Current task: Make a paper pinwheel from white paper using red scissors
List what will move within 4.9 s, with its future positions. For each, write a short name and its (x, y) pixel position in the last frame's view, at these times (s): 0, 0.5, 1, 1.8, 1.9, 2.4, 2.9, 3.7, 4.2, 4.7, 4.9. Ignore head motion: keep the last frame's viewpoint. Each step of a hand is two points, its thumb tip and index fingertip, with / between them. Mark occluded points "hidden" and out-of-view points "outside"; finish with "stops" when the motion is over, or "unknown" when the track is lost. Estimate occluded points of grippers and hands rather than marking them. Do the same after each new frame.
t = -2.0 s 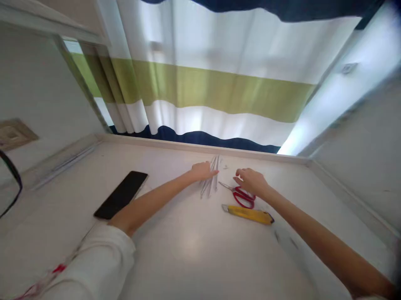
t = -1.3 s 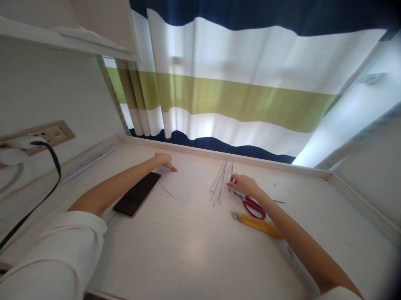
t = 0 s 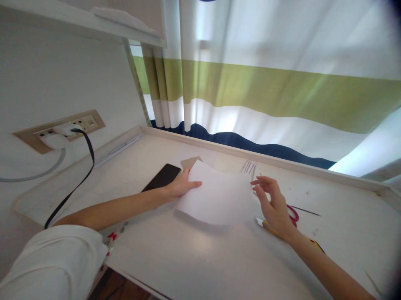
large white paper sheet: (218, 197) (212, 214) (215, 206) (213, 234) (213, 234) (213, 234) (213, 234) (213, 234) (218, 247) (213, 248) (219, 230)
red-handled scissors: (292, 214) (292, 214) (292, 214) (292, 214) (292, 214) (277, 208) (290, 206) (277, 213) stops
yellow utility knife: (267, 227) (267, 227) (267, 227) (267, 227) (267, 227) (267, 227) (267, 227) (291, 205) (298, 213) stops
left hand: (202, 182)/(198, 169) (207, 254)/(217, 227) (203, 252)/(210, 226) (208, 245)/(219, 228) (209, 239)/(219, 218) (206, 210)/(207, 192) (215, 224)/(216, 202) (213, 233)/(215, 204) (193, 233)/(202, 197) (184, 246)/(200, 201) (193, 232)/(201, 195)
right hand: (258, 188)/(257, 179) (224, 206)/(218, 198) (165, 208)/(159, 199) (305, 221)/(299, 212) (310, 221)/(302, 212) (286, 212)/(284, 211) (293, 213)/(298, 210) (279, 219)/(280, 212) (263, 236)/(262, 212) (241, 261)/(236, 229) (243, 237)/(237, 213)

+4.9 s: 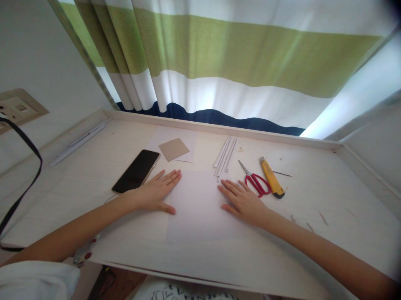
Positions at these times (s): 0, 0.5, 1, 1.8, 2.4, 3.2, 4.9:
large white paper sheet: (202, 206) (202, 207) (202, 219) (203, 215) (205, 204) (209, 184) (221, 193)
brown cardboard square: (174, 149) (174, 149) (174, 149) (174, 149) (174, 149) (174, 149) (181, 144)
bunch of thin white paper strips: (225, 156) (223, 155) (230, 145) stops
left hand: (175, 213)/(182, 177) (173, 215)/(180, 179) (169, 230)/(179, 187) (171, 223)/(184, 180) (183, 190)/(190, 162) (194, 165)/(198, 161) (178, 136)/(179, 135)
right hand: (223, 207)/(218, 187) (216, 186)/(212, 176) (223, 199)/(226, 179) (230, 189)/(232, 172) (235, 185)/(235, 182) (244, 164)/(246, 148) (247, 188)/(240, 181)

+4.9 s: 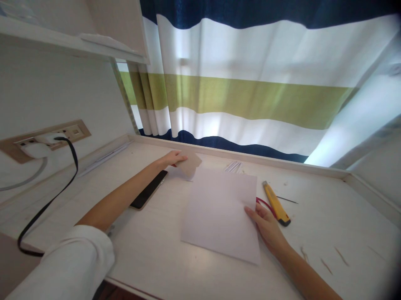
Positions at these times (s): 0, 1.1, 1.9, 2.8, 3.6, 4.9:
large white paper sheet: (222, 212) (220, 216) (237, 221) stops
brown cardboard square: (189, 164) (206, 172) (219, 177) hidden hidden hidden
left hand: (187, 157)/(187, 156) (200, 185)/(201, 177) (213, 189)/(214, 186) (211, 194)/(214, 189) stops
right hand: (247, 208)/(241, 201) (244, 213)/(241, 207) (264, 204)/(260, 198) stops

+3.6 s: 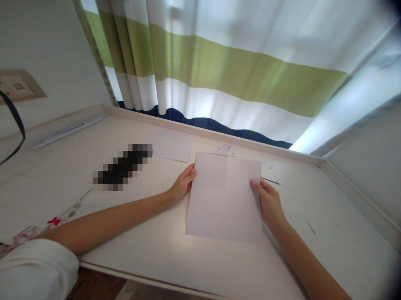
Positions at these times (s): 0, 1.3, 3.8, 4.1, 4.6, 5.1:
large white paper sheet: (225, 196) (225, 196) hidden (232, 201) (214, 196) (212, 195)
brown cardboard square: hidden hidden (199, 162) (189, 168) stops
left hand: (200, 172)/(204, 165) (200, 171)/(204, 165) (194, 163)/(197, 155) (184, 165)/(181, 151) (197, 189)/(199, 183) (185, 187)/(188, 187)

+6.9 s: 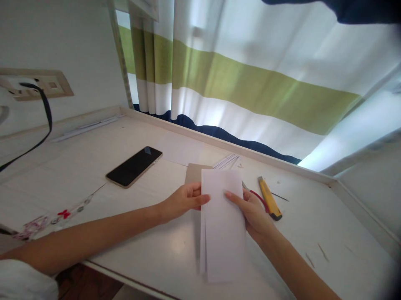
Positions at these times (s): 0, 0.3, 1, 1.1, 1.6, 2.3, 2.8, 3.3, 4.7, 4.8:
large white paper sheet: (223, 223) (215, 228) (213, 234) (213, 234) (213, 235) (214, 235) (213, 236) (213, 236) (209, 240) (209, 241)
left hand: (209, 196)/(215, 186) (207, 198)/(211, 195) (206, 200)/(211, 203) (205, 201)/(211, 203) (205, 201)/(210, 204) (206, 201)/(210, 205) (206, 202)/(209, 206) (206, 201)/(207, 208) stops
right hand: (228, 194)/(224, 189) (221, 198)/(217, 194) (220, 203)/(217, 196) (220, 204)/(217, 196) (220, 204)/(216, 197) (220, 204)/(217, 197) (220, 206)/(217, 198) (221, 204)/(217, 197) (233, 189)/(230, 189) (233, 189)/(230, 189)

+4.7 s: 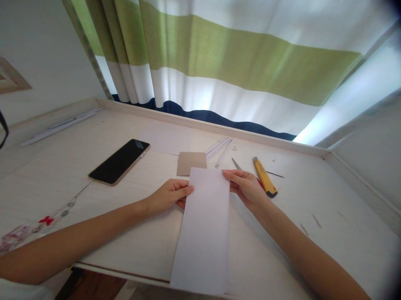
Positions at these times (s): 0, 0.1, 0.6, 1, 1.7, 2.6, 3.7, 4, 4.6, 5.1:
large white paper sheet: (204, 227) (203, 227) (203, 222) (201, 218) (201, 215) (199, 208) (197, 197) (197, 195) (196, 194) (193, 192)
left hand: (197, 189)/(198, 197) (197, 189)/(198, 197) (196, 187)/(197, 194) (195, 185)/(198, 189) (192, 183)/(197, 186) (191, 178)/(195, 180) (185, 170)/(190, 172) (184, 170)/(189, 170) (183, 169)/(188, 169) (182, 167)/(187, 167)
right hand: (225, 173)/(222, 174) (225, 173)/(222, 174) (218, 178)/(218, 185) (217, 179)/(216, 189) (215, 180)/(214, 192) (212, 183)/(213, 198) (211, 188)/(211, 201) (211, 189)/(211, 203) (209, 194)/(211, 205) (209, 202)/(215, 211)

